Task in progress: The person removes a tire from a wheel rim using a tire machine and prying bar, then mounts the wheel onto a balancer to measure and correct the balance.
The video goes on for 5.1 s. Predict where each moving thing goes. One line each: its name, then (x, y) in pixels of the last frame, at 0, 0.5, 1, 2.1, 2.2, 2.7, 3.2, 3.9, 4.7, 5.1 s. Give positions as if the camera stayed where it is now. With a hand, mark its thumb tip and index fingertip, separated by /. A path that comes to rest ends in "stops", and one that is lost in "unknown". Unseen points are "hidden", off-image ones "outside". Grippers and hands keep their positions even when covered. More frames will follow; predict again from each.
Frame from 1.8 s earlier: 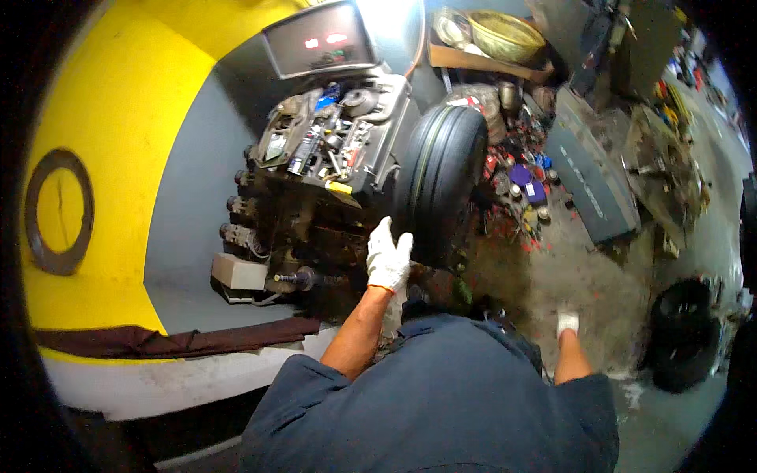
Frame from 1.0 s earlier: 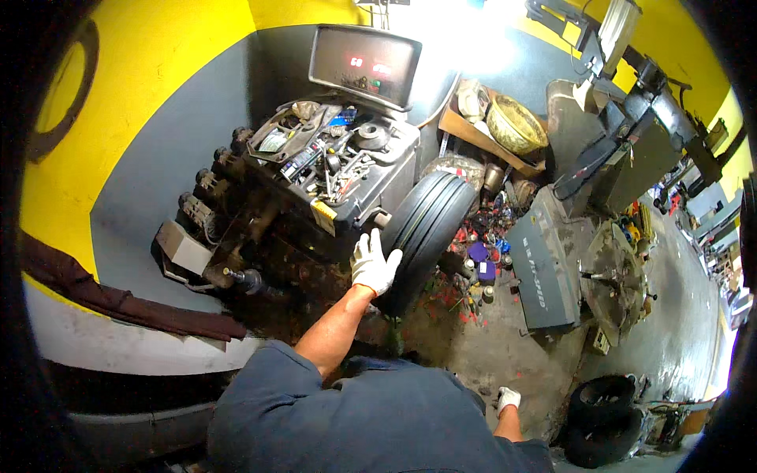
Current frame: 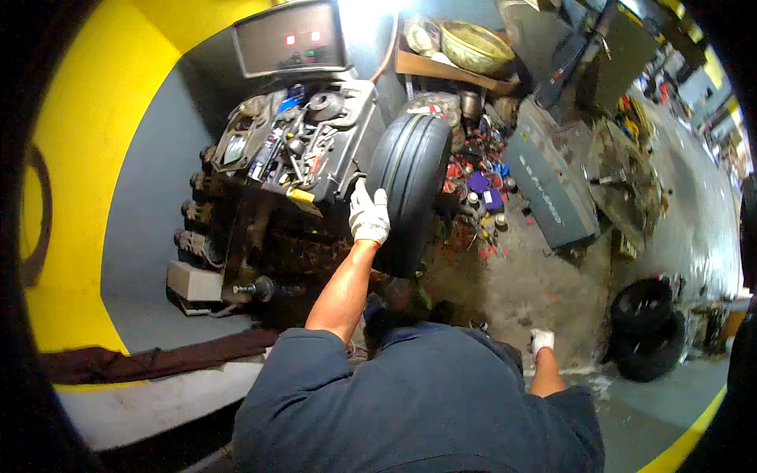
black tire on alloy wheel: (408, 193) (422, 190) (426, 189) (425, 189) (425, 186) (418, 185) (421, 182) (424, 183) (424, 179) (425, 173)
left hand: (395, 192)/(373, 181) (403, 157)/(376, 148) (409, 146)/(383, 137) (400, 154)/(384, 140) (402, 155)/(381, 141) stops
right hand: (546, 340)/(546, 341) (524, 316)/(533, 315) (500, 293)/(500, 296) (427, 201)/(431, 197) (427, 201)/(428, 198) (429, 192)/(434, 191) (426, 195)/(426, 192) (423, 199)/(424, 193) (427, 199)/(423, 194) (457, 187)/(460, 186)

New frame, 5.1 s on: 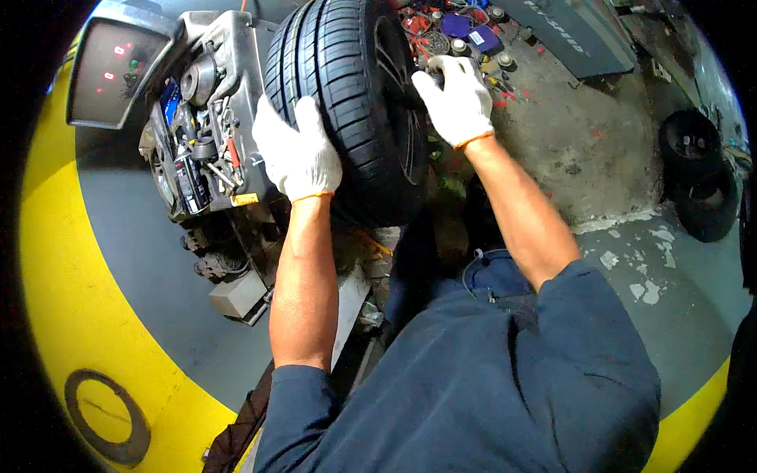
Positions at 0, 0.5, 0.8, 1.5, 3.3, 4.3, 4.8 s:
black tire on alloy wheel: (347, 109) (334, 107) (331, 105) (320, 124) (387, 102) (375, 104) (385, 106)
black quick-release wing nut: (420, 92) (442, 90) (437, 83) (186, 105) (159, 102) stops
left hand: (306, 98)/(260, 98) (306, 155)/(283, 145) (308, 158)/(287, 148) (350, 156)/(319, 136) (326, 115)/(340, 118) (352, 98)/(360, 93) (322, 106)/(351, 100)
right hand: (418, 76)/(423, 69) (443, 96)/(461, 91) (436, 109)/(448, 108) (197, 119)/(215, 91) (428, 104)/(426, 94) (301, 12)/outside (433, 85)/(404, 98)

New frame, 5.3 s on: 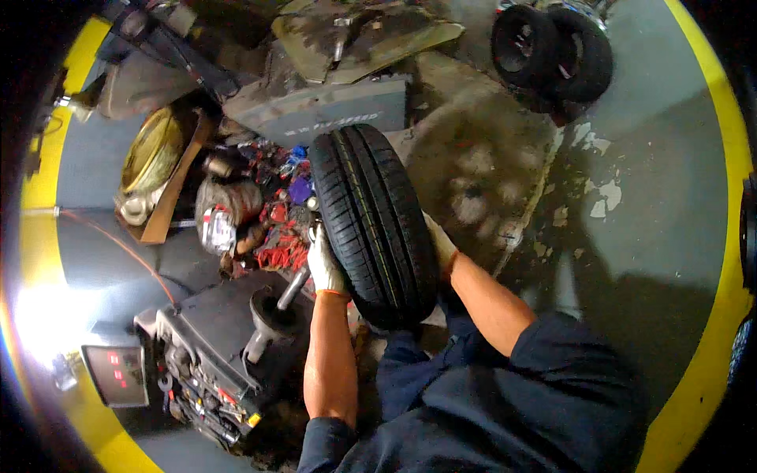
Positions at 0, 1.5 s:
black tire on alloy wheel: (374, 225) (474, 112)
left hand: (319, 223)/(331, 216) (482, 91)/(484, 78)
right hand: (414, 209)/(393, 209) (492, 139)/(495, 146)

